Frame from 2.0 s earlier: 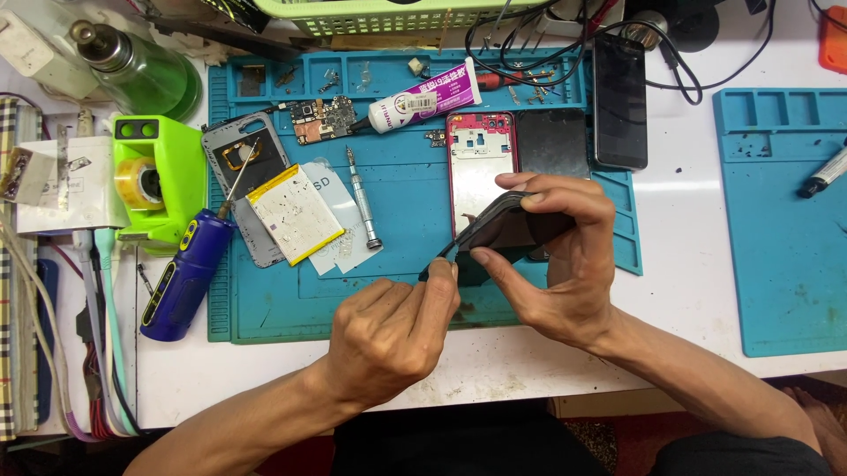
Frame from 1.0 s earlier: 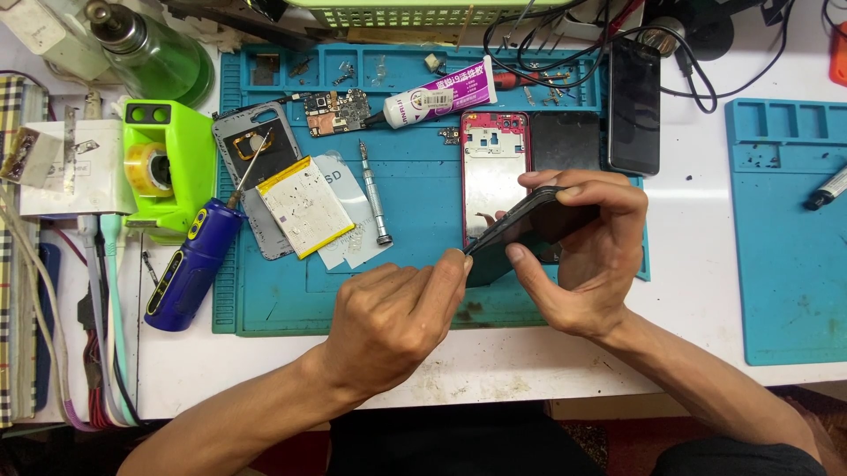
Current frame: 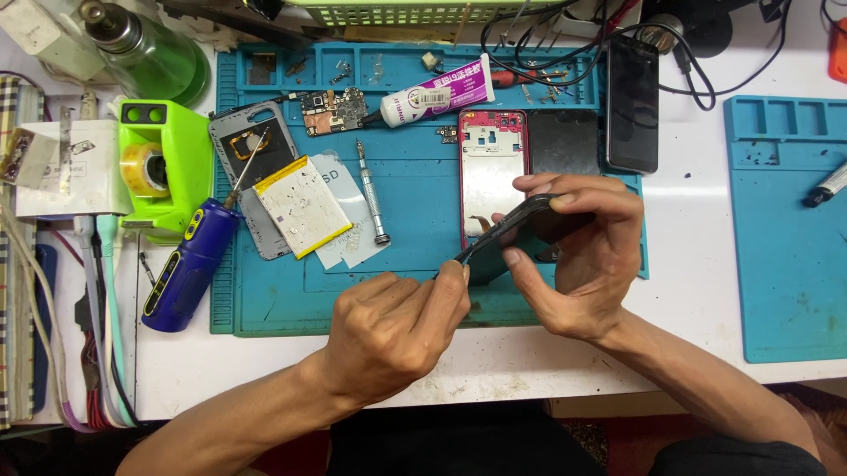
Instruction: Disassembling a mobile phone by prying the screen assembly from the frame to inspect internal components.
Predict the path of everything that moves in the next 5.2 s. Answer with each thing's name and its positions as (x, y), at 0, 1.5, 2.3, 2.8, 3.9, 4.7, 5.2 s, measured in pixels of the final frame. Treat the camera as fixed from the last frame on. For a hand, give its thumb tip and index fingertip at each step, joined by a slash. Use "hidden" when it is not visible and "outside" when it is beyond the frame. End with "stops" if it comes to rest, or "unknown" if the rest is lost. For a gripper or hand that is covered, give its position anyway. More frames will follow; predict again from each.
dark phone frame with metal plate: (500, 230) (521, 239) (499, 250) (488, 253) (489, 249) (500, 242) (500, 244)
phone screen with orange flex cable: (521, 239) (529, 248) (511, 259) (506, 262) (510, 260) stops
flat metal pry tool with dark grip: hidden hidden (449, 272) (469, 272) (473, 260) hidden hidden
left hand: (465, 273)/(452, 277) (473, 280)/(458, 272) (485, 282)/(469, 270) (492, 283)/(469, 270) (490, 281)/(472, 259) (479, 268)/(468, 257) (481, 263)/(466, 249)
right hand: (511, 249)/(563, 207) (494, 275)/(569, 224) (481, 272)/(548, 244) (487, 266)/(543, 248) (483, 264)/(546, 250) (486, 263)/(549, 245) (483, 271)/(550, 249)

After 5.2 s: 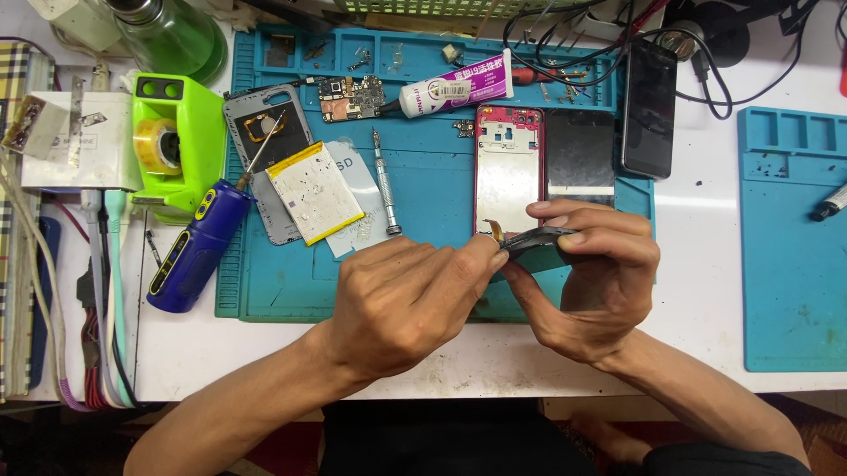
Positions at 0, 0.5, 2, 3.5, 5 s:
dark phone frame with metal plate: (521, 239) (526, 245) (515, 263) (491, 250) (517, 267)
phone screen with orange flex cable: (533, 255) (533, 259) (523, 276) (509, 272) (545, 270)
left hand: (504, 256)/(491, 241) (499, 259)/(496, 239) (489, 257)/(500, 266) (480, 250)/(487, 259) (367, 260)/(349, 272)
right hand: (501, 266)/(574, 246) (496, 269)/(571, 253) (491, 284)/(548, 272) (485, 274)/(520, 242) (526, 276)/(569, 226)

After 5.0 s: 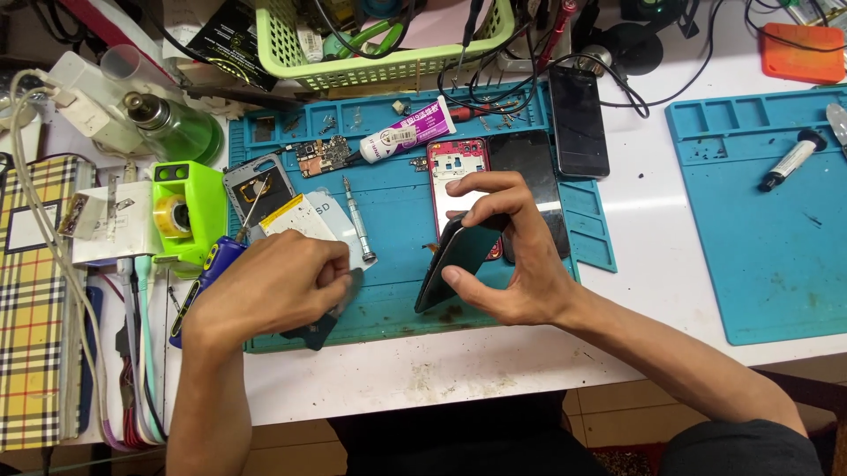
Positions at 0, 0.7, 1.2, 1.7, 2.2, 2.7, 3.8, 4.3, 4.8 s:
dark phone frame with metal plate: (439, 260) (445, 281) (446, 275) (459, 284) (433, 270) (438, 278) (415, 288) (405, 292) (403, 301)
phone screen with orange flex cable: (462, 259) (454, 284) (454, 281) (470, 284) (444, 273) (448, 281) (445, 292) stops
flat metal pry tool with dark grip: (326, 317) (305, 304) stops
left hand: (340, 281)/(327, 293) (443, 298)/(451, 223) (443, 288)/(458, 242) (457, 322)/(449, 309) (438, 304)/(419, 309) (438, 295)/(440, 239) (413, 285)/(419, 244) (400, 281)/(403, 256) (390, 279)/(392, 266)
right hand: (451, 267)/(471, 221) (435, 309)/(466, 280) (429, 297)/(464, 272) (430, 323)/(458, 314) (436, 302)/(459, 229) (442, 291)/(448, 227) (441, 324)/(439, 252) (434, 327)/(430, 256) (431, 333)/(423, 261)

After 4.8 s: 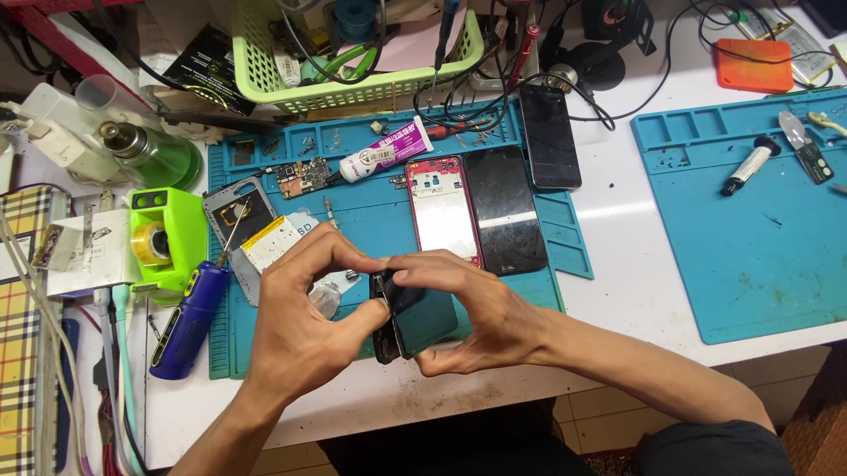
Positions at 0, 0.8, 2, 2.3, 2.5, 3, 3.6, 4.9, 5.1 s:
dark phone frame with metal plate: (383, 319) (384, 320) (419, 281) (396, 279) (389, 270) (372, 247) (352, 217) (335, 217) (325, 224)
phone screen with orange flex cable: (422, 313) (421, 310) (437, 280) (442, 277) (442, 271) (474, 230) (519, 174) (525, 179) (514, 190)
left hand: (369, 298)/(370, 284) (380, 279)/(374, 279) (436, 329)/(415, 234) (415, 325)/(389, 233) (410, 318)/(382, 224) (383, 290)/(348, 199) (311, 240)/(308, 169) (247, 229)/(302, 173) (232, 205)/(316, 176)
right hand: (413, 348)/(401, 279) (410, 355)/(406, 274) (433, 318)/(426, 232) (433, 318)/(440, 232) (423, 325)/(428, 222) (437, 290)/(450, 166) (500, 223)/(520, 106) (529, 218)/(525, 110) (542, 198)/(491, 124)

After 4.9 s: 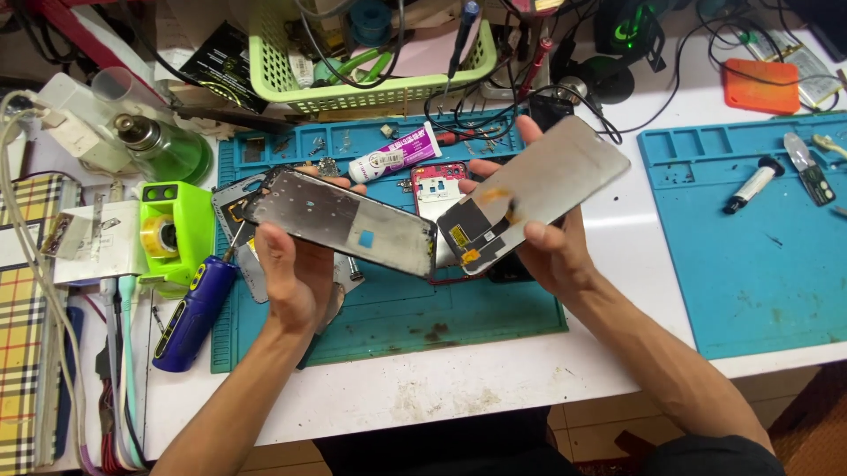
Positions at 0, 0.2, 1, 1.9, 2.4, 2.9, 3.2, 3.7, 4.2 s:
dark phone frame with metal plate: (344, 222) (334, 228) (246, 210) (219, 206) (225, 210) (230, 212) (234, 215) (197, 208) (137, 203)
phone screen with orange flex cable: (532, 193) (520, 203) (398, 240) (361, 252) (330, 258) (334, 238) stops
red phone frame: (441, 201) (441, 201) (441, 201) (441, 201) (441, 201) (441, 201) (442, 237) (375, 300) (281, 282)
left hand: (259, 231)/(313, 177) (245, 207)/(327, 181) (153, 181)/(244, 144) (114, 176)/(212, 134) (115, 174)/(245, 150) (130, 173)/(238, 140) (134, 176)/(237, 143) (83, 180)/(195, 136) (7, 185)/(126, 122)
right hand: (535, 231)/(534, 124) (548, 213)/(500, 136) (410, 238)/(397, 224) (396, 254)/(385, 234) (352, 265)/(347, 229) (419, 300)/(399, 272) (456, 294)/(444, 282) (408, 326)/(415, 335) (283, 351)/(299, 348)

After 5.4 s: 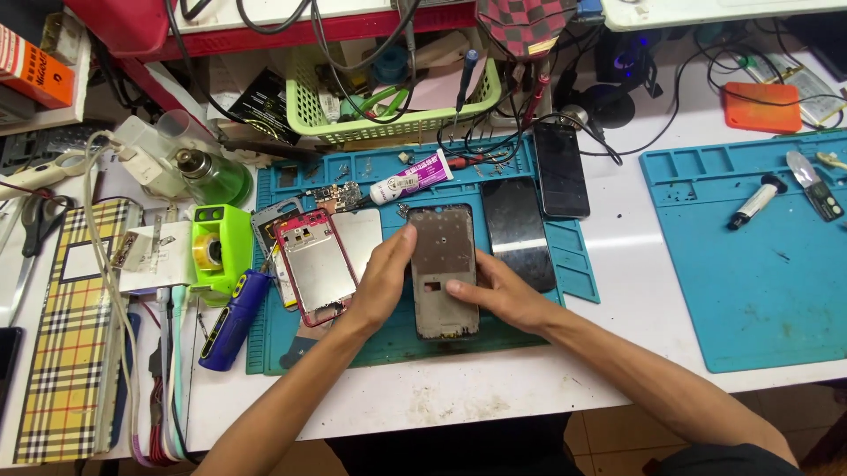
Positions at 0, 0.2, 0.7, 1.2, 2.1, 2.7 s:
left hand: (411, 230)/(442, 216) (422, 242)/(433, 239) (419, 250)/(428, 235) (416, 240)/(430, 257) (407, 254)/(416, 211) (412, 265)/(417, 209)

